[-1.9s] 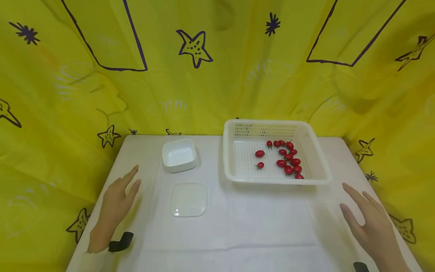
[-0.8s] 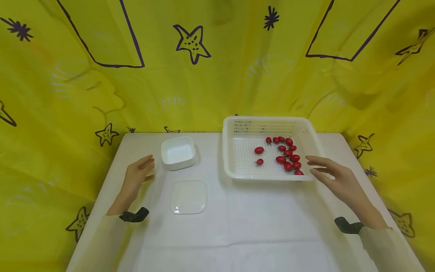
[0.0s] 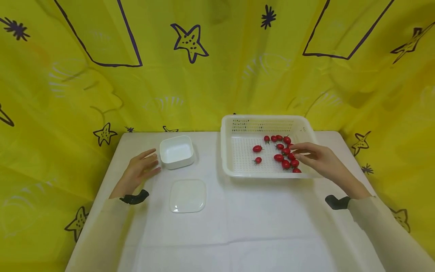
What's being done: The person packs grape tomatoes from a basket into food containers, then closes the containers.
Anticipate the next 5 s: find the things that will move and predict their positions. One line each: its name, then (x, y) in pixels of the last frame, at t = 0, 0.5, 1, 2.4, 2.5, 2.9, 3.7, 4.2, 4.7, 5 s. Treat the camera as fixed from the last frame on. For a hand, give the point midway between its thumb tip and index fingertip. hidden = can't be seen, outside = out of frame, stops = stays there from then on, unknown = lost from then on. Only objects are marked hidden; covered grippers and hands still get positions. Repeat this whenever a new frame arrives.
red grape tomato: (257, 149) (257, 149) (257, 149) (256, 149) (256, 149) (257, 149) (255, 147) (250, 143) (241, 139) (235, 137)
right hand: (297, 153) (284, 149) (273, 144) (260, 150) (260, 150) (261, 150) (259, 148) (254, 144) (245, 140) (238, 139)

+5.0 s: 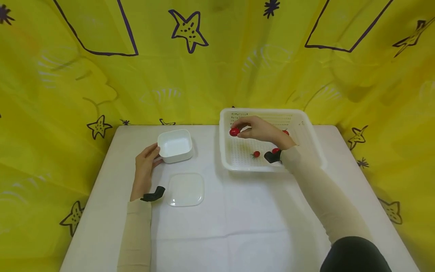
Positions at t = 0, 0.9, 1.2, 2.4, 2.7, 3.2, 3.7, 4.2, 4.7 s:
red grape tomato: (235, 131) (214, 132) (208, 133) (178, 149) (176, 153) (171, 155) stops
right hand: (238, 133) (217, 133) (211, 135) (181, 150) (179, 153) (174, 156) (170, 156) (174, 151) (186, 140)

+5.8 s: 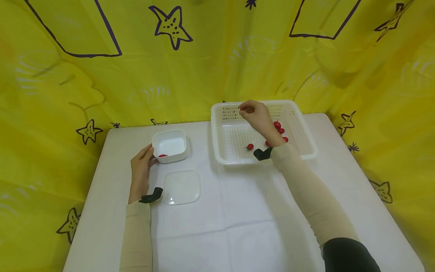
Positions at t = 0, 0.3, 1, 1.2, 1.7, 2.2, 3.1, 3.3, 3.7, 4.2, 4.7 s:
red grape tomato: (277, 125) (277, 125) (277, 125) (277, 125) (276, 124) (275, 122) (265, 117) (261, 118) (253, 118) (244, 120) (233, 122)
right hand: (243, 110) (263, 111) (280, 119) (282, 121) (283, 127) (281, 128) (269, 119) (264, 120) (257, 121) (248, 122) (238, 124)

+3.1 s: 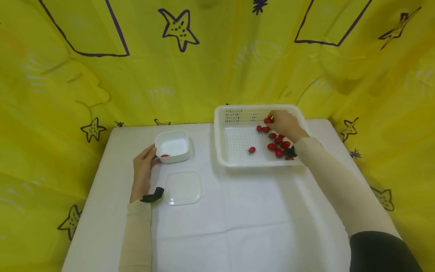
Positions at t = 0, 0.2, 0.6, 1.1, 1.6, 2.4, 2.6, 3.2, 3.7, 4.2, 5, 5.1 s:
red grape tomato: (268, 120) (264, 121) (257, 121) (248, 123) (237, 124) (207, 126) (197, 127) (177, 138) (172, 146) (173, 153) stops
right hand: (272, 123) (267, 123) (260, 124) (252, 125) (241, 126) (210, 128) (201, 128) (179, 139) (175, 147) (176, 152) stops

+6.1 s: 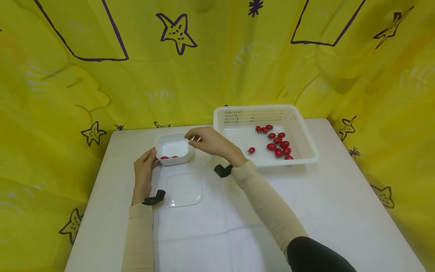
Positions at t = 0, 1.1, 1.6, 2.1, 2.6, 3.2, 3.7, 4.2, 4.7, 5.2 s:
red grape tomato: (264, 130) (264, 130) (264, 130) (264, 130) (264, 129) (263, 129) (261, 124) (252, 116) (229, 112) (204, 120)
right hand: (190, 142) (263, 116) (272, 116) (269, 122) (266, 132) (265, 131) (263, 126) (254, 116) (231, 112) (206, 120)

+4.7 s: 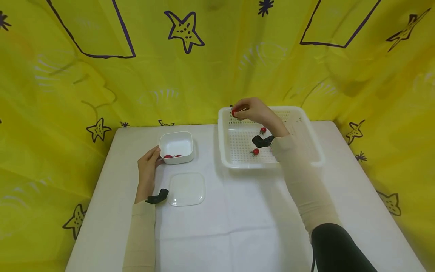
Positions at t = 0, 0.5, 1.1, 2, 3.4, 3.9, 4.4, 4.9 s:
red grape tomato: (235, 113) (209, 120) (180, 140) (172, 150) hidden (176, 151) stops
right hand: (237, 113) (211, 120) (181, 140) (174, 153) (174, 150) (177, 144) (192, 138) (211, 140)

